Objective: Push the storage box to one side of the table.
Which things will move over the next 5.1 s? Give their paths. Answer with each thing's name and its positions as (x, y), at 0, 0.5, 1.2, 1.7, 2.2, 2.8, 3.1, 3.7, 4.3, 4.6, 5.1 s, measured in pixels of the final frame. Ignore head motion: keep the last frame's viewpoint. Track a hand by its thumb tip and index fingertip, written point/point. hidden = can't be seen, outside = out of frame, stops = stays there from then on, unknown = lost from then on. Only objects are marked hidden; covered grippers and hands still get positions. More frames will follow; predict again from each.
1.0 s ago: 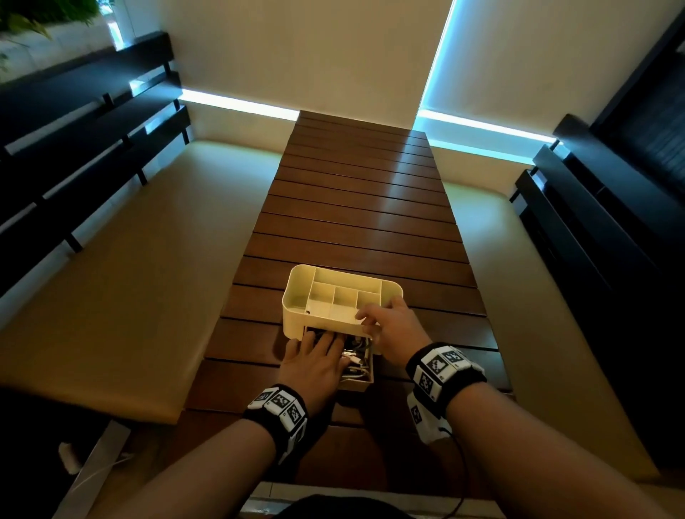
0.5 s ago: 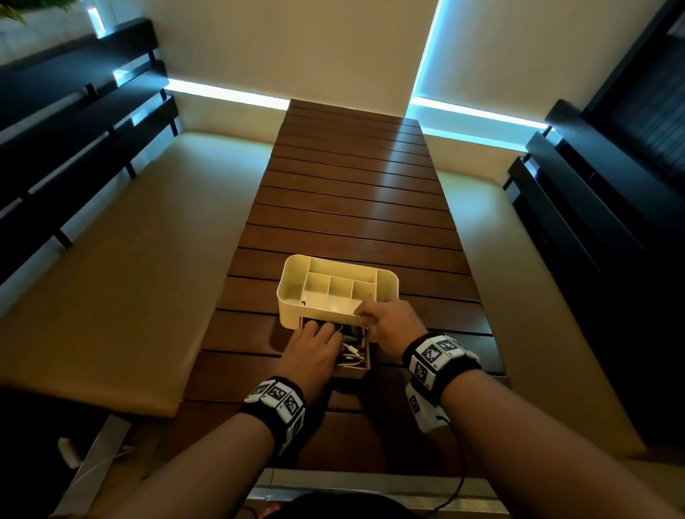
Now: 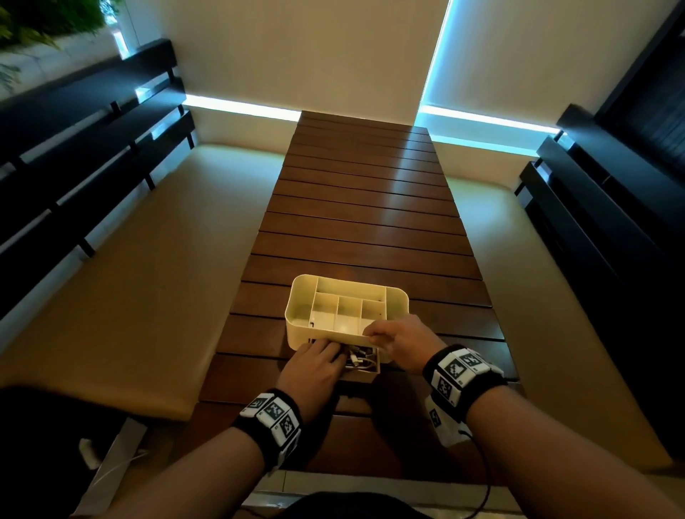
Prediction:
left hand: (338, 376)/(343, 362) (339, 372)/(330, 366) (342, 359)/(340, 303) (336, 360)/(333, 321) (334, 357)/(329, 329) (335, 360)/(330, 336) (328, 354)/(332, 335) (332, 359)/(331, 335) stops
right hand: (372, 336)/(365, 335) (351, 349)/(361, 340) (357, 353)/(361, 333) (355, 368)/(363, 333) (362, 359)/(367, 321) (367, 363)/(377, 328) (367, 361)/(377, 326) (372, 358)/(383, 317) (368, 365)/(383, 317) (365, 365)/(382, 319) (374, 359)/(383, 320)

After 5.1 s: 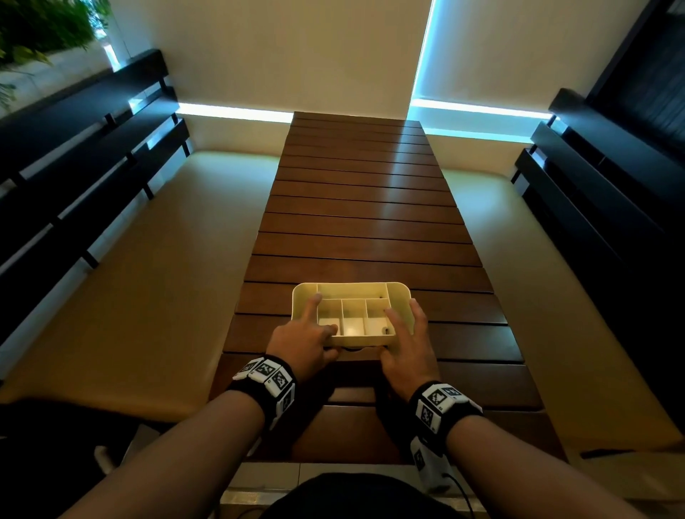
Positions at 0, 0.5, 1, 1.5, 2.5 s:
cream plastic storage box with compartments: (351, 316) (351, 315) (353, 314) (351, 312) (420, 270)
small storage box drawer with cables: (352, 354) (353, 354) (352, 354) (350, 350) (406, 294)
left hand: (339, 352)/(334, 331) (334, 352)/(334, 331) (333, 350)/(318, 283) (335, 351)/(318, 290) (234, 366)/(208, 333)
right hand: (380, 349)/(386, 310) (377, 355)/(371, 302) (378, 348)/(376, 298) (377, 357)/(378, 321) (427, 301)/(441, 278)

